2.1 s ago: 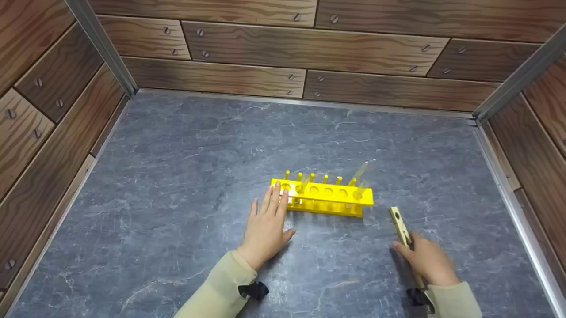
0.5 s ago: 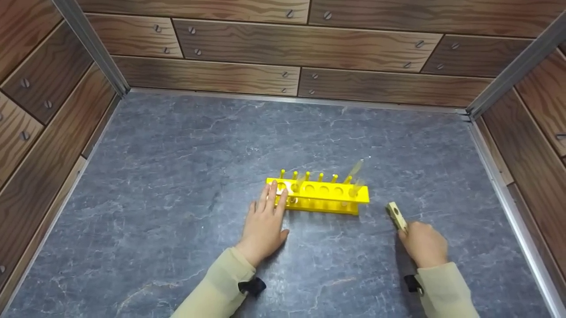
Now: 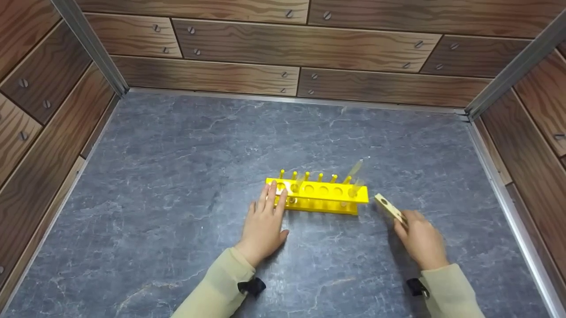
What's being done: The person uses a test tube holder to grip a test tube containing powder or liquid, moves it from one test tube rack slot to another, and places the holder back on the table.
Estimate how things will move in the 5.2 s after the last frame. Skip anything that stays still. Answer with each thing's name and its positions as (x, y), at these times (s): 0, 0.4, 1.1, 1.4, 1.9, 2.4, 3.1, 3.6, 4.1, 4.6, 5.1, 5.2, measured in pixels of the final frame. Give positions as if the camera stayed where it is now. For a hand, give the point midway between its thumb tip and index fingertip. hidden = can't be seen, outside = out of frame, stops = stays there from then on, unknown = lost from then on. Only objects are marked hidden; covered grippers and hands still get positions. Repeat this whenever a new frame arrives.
wooden test tube holder: (395, 213) (397, 212) (397, 206) (397, 205) (398, 202) (398, 206) (396, 200) (392, 197) (395, 196) (391, 195) (388, 190) (387, 190)
right hand: (403, 220) (403, 221) (403, 216) (404, 212) (403, 210) (402, 218) (400, 208) (397, 205) (400, 201) (398, 202) (394, 201) (393, 202)

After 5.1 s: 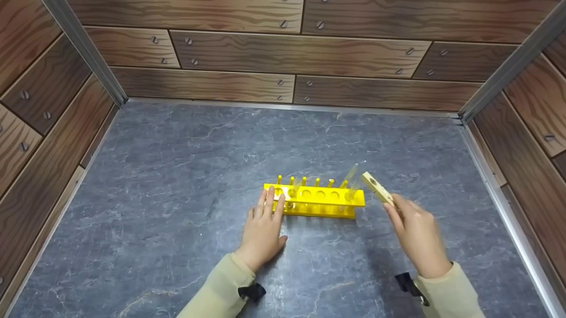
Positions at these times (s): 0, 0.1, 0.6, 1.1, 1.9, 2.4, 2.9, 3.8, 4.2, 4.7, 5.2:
wooden test tube holder: (384, 193) (383, 193) (379, 193) (370, 196) (358, 196) (348, 195) (339, 196) (336, 196) stops
right hand: (390, 204) (389, 204) (385, 204) (377, 204) (367, 203) (355, 204) (349, 205) (346, 206) (345, 206) (344, 208) (342, 204)

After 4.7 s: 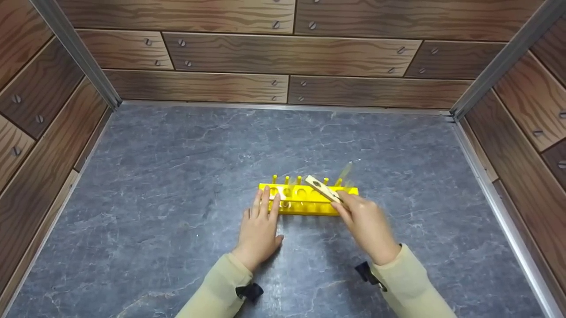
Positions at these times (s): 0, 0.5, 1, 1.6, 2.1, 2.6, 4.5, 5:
wooden test tube holder: (329, 194) (326, 193) (325, 192) (323, 191) (320, 189) (313, 189) (305, 188) (305, 190)
right hand: (339, 205) (336, 201) (335, 201) (333, 200) (331, 198) (325, 200) (316, 198) (317, 199)

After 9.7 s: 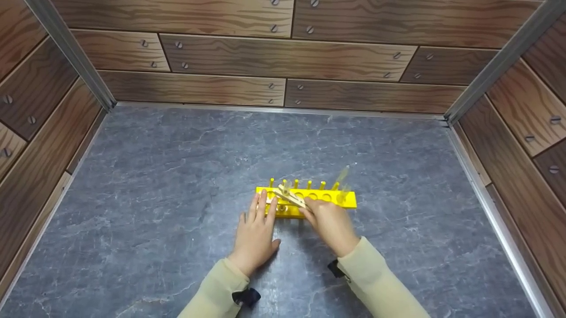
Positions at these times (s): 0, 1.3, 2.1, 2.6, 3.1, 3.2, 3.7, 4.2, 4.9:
wooden test tube holder: (297, 201) (299, 198) (302, 196) (304, 195) (306, 195) (306, 195) (309, 194) (319, 192) (322, 192)
clear glass test tube: (286, 194) (288, 191) (290, 189) (291, 188) (294, 187) (294, 187) (296, 186) (307, 181) (310, 184)
right hand: (308, 208) (310, 209) (313, 206) (315, 206) (317, 205) (317, 205) (319, 204) (330, 201) (333, 203)

